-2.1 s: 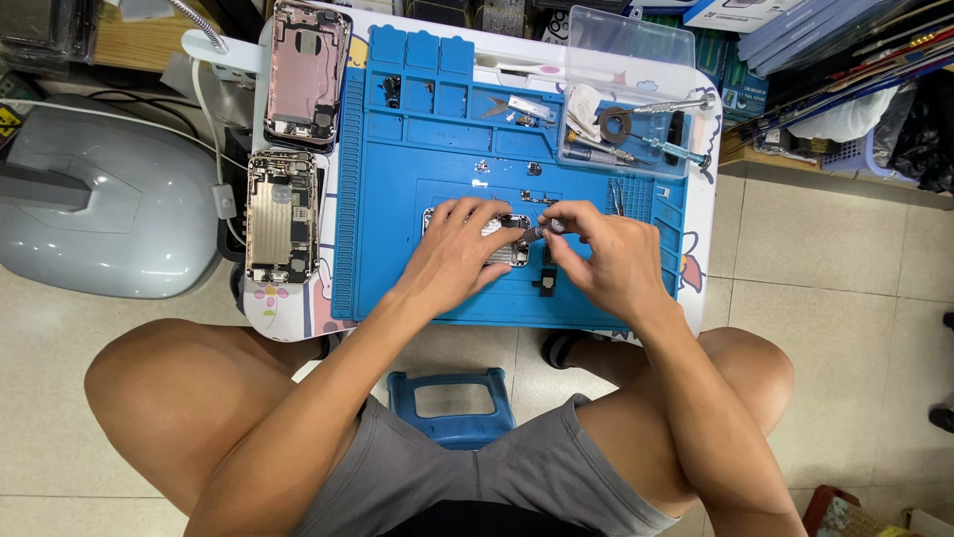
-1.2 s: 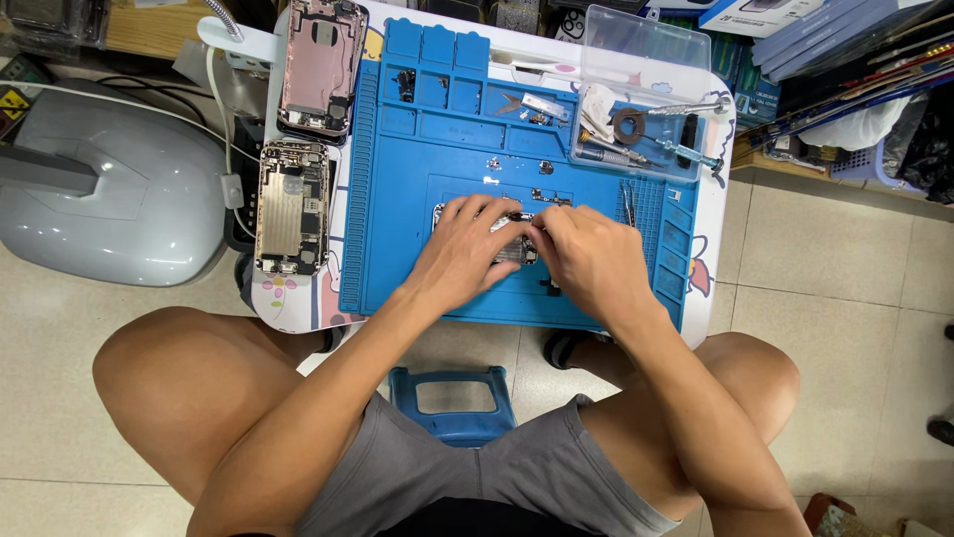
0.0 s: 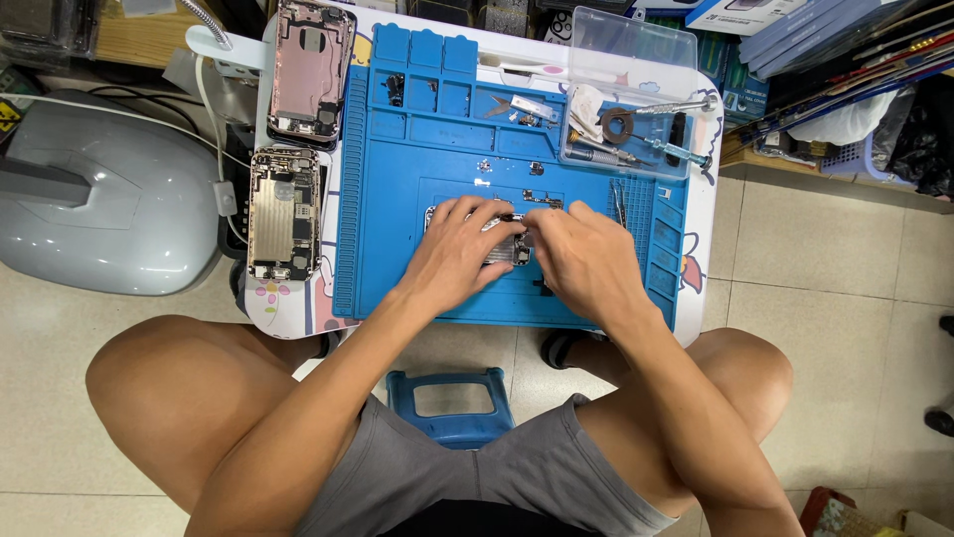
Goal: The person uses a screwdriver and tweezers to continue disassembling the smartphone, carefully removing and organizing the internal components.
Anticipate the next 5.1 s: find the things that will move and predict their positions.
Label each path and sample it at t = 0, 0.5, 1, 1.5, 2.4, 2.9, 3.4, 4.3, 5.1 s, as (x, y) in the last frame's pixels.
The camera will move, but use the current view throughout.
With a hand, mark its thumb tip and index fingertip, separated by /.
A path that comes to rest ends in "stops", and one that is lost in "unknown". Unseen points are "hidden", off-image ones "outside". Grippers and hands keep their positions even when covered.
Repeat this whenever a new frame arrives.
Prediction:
silver precision screwdriver: (531, 228) (532, 228) (538, 237) (544, 236) (547, 237) (544, 237) (543, 237) (573, 226) (570, 230)
right hand: (537, 232)/(531, 223) (537, 229)/(533, 220) (529, 236)/(534, 219) (543, 246)/(540, 229) (543, 245)/(542, 229) (536, 243)/(539, 228) (538, 243)/(538, 228) (562, 229)/(573, 217) (558, 232)/(562, 220)

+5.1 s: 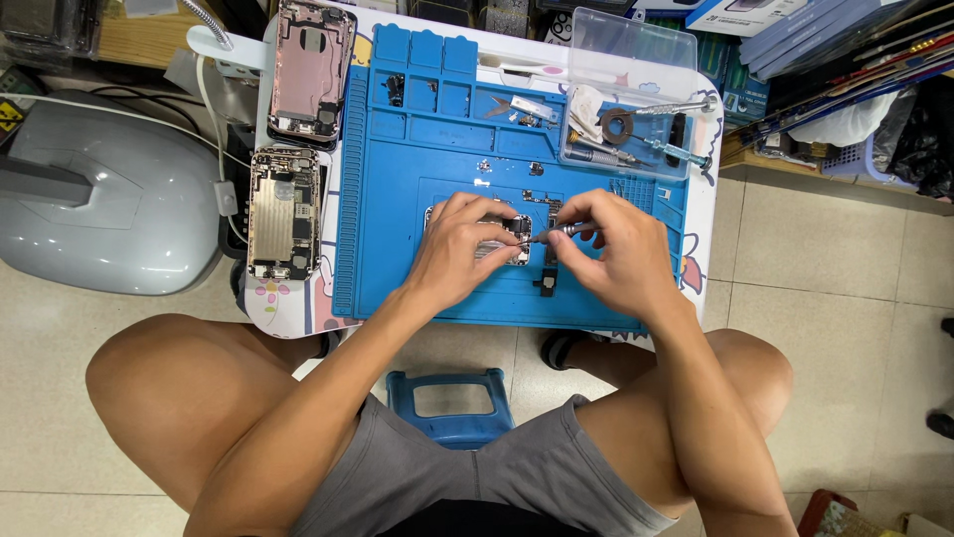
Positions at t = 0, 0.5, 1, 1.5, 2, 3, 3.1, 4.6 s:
silver precision screwdriver: (568, 230) (697, 129) (685, 134) (685, 135) (681, 138) (680, 137) (678, 137) (589, 243)
left hand: (513, 253)/(513, 248) (514, 254)/(513, 251) (518, 255)/(516, 252) (510, 278)/(507, 276) (501, 285)/(503, 279) (506, 265)/(510, 251) (506, 263)/(514, 247) (507, 264)/(519, 245)
right hand: (555, 231)/(559, 219) (685, 133)/(698, 115) (679, 142)/(677, 124) (682, 143)/(679, 130) (688, 148)/(687, 137) (689, 140)/(685, 131) (685, 141)/(683, 133) (585, 237)/(584, 237)

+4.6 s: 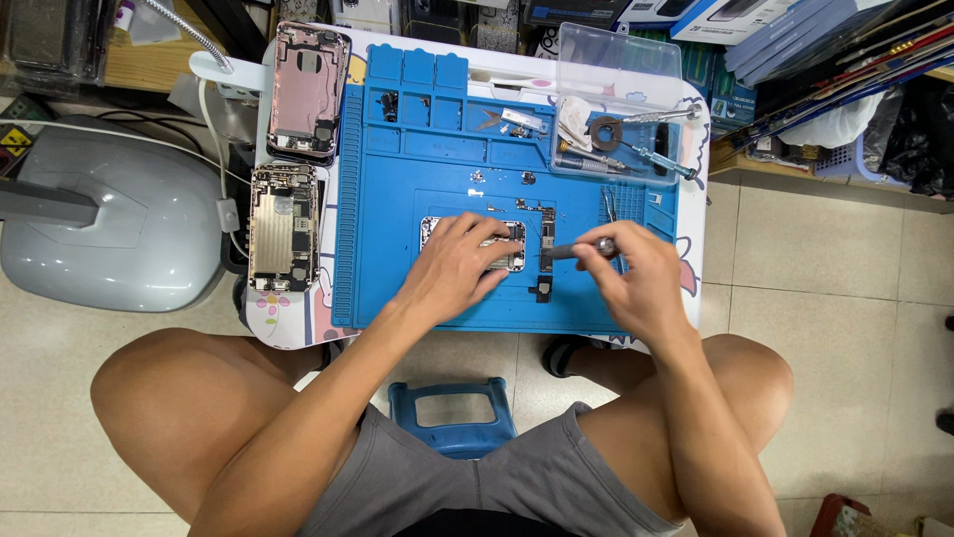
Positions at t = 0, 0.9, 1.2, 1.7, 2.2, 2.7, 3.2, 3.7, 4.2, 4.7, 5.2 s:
silver precision screwdriver: (581, 249) (544, 262) (544, 262) (528, 260) (521, 263) (524, 265) (526, 265) (521, 262) (525, 262) (534, 265) (534, 265)
right hand: (577, 244)/(576, 244) (530, 261)/(536, 258) (530, 262)/(536, 261) (534, 257)/(530, 254) (530, 262)/(527, 258) (533, 262)/(528, 253) stops

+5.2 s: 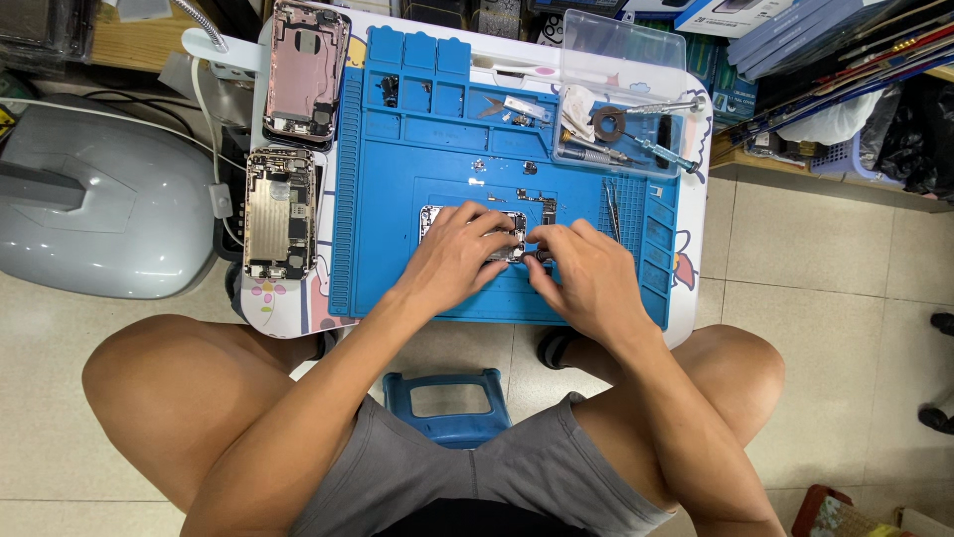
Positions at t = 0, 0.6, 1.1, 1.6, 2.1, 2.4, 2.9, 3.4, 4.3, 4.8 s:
silver precision screwdriver: (535, 255) (535, 255) (534, 258) (533, 258) (534, 256) (534, 256) (535, 256) (535, 256) (575, 243) (686, 134)
right hand: (530, 257)/(531, 240) (530, 259)/(531, 241) (530, 262)/(533, 250) (527, 263)/(531, 249) (530, 263)/(532, 248) (530, 262)/(534, 250) (531, 262)/(534, 250) (529, 263)/(533, 249) (561, 241)/(574, 236) (675, 143)/(679, 124)

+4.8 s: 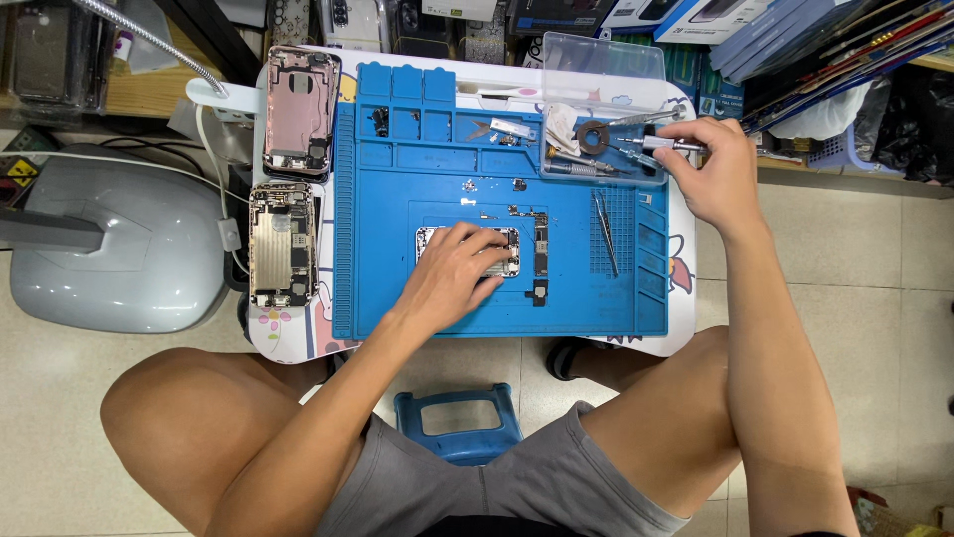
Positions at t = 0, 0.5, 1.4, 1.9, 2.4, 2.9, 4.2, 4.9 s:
curved metal tweezers: (607, 233) (607, 233) (608, 233) (603, 253) (593, 282) (548, 274) (535, 274) (524, 275)
right hand: (658, 152)/(660, 133) (657, 148)/(651, 131) (605, 229)/(613, 225) (600, 250)/(608, 236) (572, 263)/(561, 268) (541, 273)/(532, 267) (528, 276)/(521, 274) (522, 277)/(518, 275)

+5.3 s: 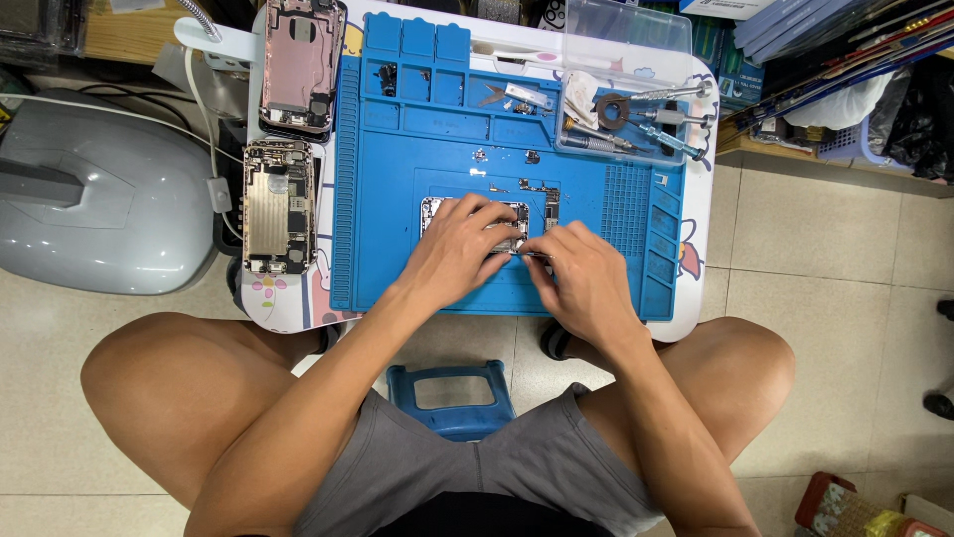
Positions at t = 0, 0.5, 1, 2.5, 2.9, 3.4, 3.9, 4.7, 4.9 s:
curved metal tweezers: (537, 254) (537, 255) (545, 254) (554, 252) (545, 250) (545, 250) (573, 243) (585, 239) (571, 250)
left hand: (506, 257)/(510, 240) (505, 256)/(511, 240) (504, 258)/(511, 240) (505, 257)/(510, 234) (505, 256)/(510, 233) (503, 257)/(513, 230) (515, 255)/(521, 217) (503, 239)/(515, 229) (503, 234)/(515, 225)
right hand: (530, 256)/(525, 252) (532, 254)/(525, 252) (538, 255)/(530, 254) (535, 248)/(536, 246) (528, 245)/(531, 245) (526, 244)/(528, 246) (547, 235)/(543, 236) (560, 232)/(559, 227) (547, 244)/(543, 237)

